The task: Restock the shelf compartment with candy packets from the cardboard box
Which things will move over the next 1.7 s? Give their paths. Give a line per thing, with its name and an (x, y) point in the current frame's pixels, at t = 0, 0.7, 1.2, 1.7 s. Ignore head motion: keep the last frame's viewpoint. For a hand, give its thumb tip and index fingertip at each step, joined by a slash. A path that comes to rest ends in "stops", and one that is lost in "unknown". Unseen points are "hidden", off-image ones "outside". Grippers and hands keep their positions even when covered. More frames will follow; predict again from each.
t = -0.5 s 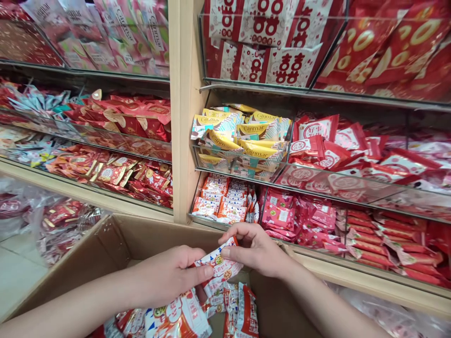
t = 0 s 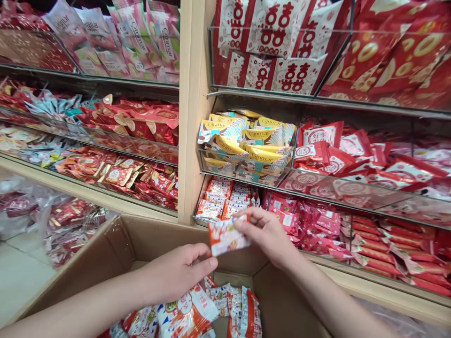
orange and white candy packet: (228, 236) (215, 193) hidden hidden
orange and white candy packet: (187, 313) (196, 304) (202, 298) (209, 263)
left hand: (222, 262)/(216, 274) (221, 293)/(216, 303) (215, 245)/(210, 266) (220, 237)/(214, 230)
right hand: (234, 223)/(234, 220) (218, 195)/(217, 193) (221, 214)/(223, 222) (222, 262)/(226, 262)

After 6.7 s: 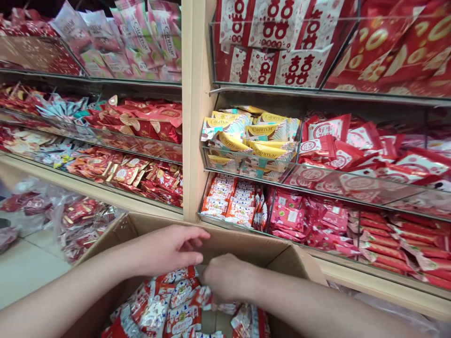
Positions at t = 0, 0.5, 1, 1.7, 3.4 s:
orange and white candy packet: hidden (211, 245) (223, 231) (216, 219) hidden
orange and white candy packet: hidden hidden hidden (179, 268) (194, 304)
left hand: (203, 257)/(211, 241) (215, 251)/(214, 207) unknown
right hand: (217, 314)/(215, 295) (211, 231)/(206, 233) (226, 211)/(231, 225) (219, 229)/(218, 220) unknown

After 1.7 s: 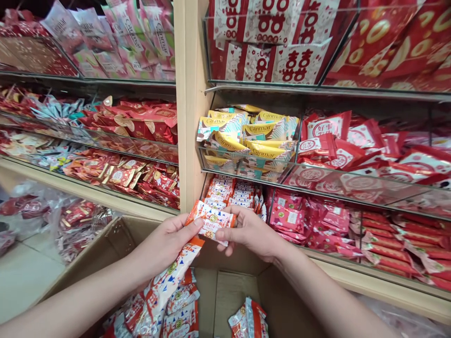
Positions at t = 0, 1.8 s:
orange and white candy packet: (173, 275) (189, 313)
left hand: (210, 219)/(211, 227) (219, 265)/(223, 276)

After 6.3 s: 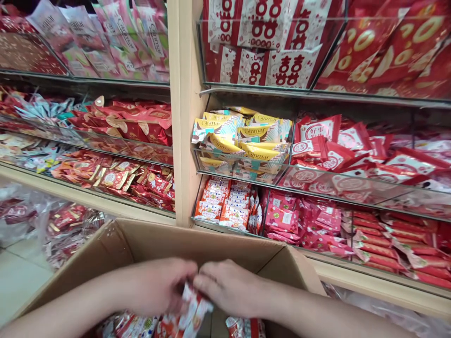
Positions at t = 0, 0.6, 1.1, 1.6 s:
orange and white candy packet: (192, 310) (204, 248) (208, 245) (213, 246)
left hand: (185, 310)/(192, 301) (210, 242)/(204, 238) (214, 244)/(210, 234) (215, 249)/(215, 244)
right hand: (196, 284)/(201, 295) (210, 236)/(215, 249) (222, 226)/(220, 244) (225, 228)/(228, 243)

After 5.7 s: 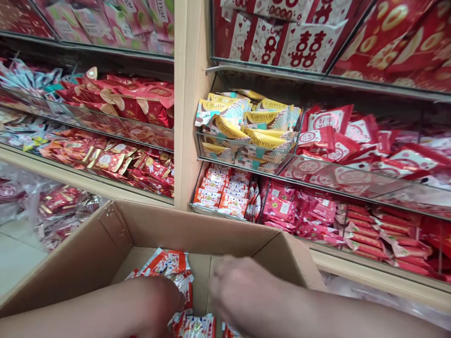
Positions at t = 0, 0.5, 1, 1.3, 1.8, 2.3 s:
orange and white candy packet: hidden hidden hidden (201, 261) (201, 234) (190, 273)
left hand: outside/(181, 329) (172, 324)/(187, 298) (191, 274)/(196, 272) (206, 248)/(213, 232) (214, 226)/(206, 213) unknown
right hand: (219, 303)/(220, 297) outside/(191, 335) unknown

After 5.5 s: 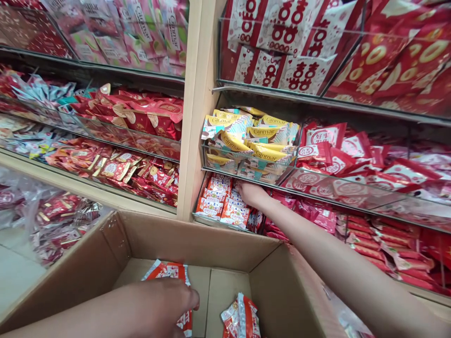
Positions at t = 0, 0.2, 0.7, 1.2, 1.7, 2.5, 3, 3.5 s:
orange and white candy packet: hidden hidden hidden hidden (222, 294) (232, 290) (237, 192) hidden
bunch of orange and white candy packets: hidden hidden hidden hidden hidden (200, 323) (224, 295) (223, 287)
left hand: outside/(194, 321) outside/(188, 321) outside/(200, 318) outside/(202, 302) (225, 300)/(227, 261) (220, 289)/(225, 290) (238, 291)/(236, 303) (231, 285)/(232, 295)

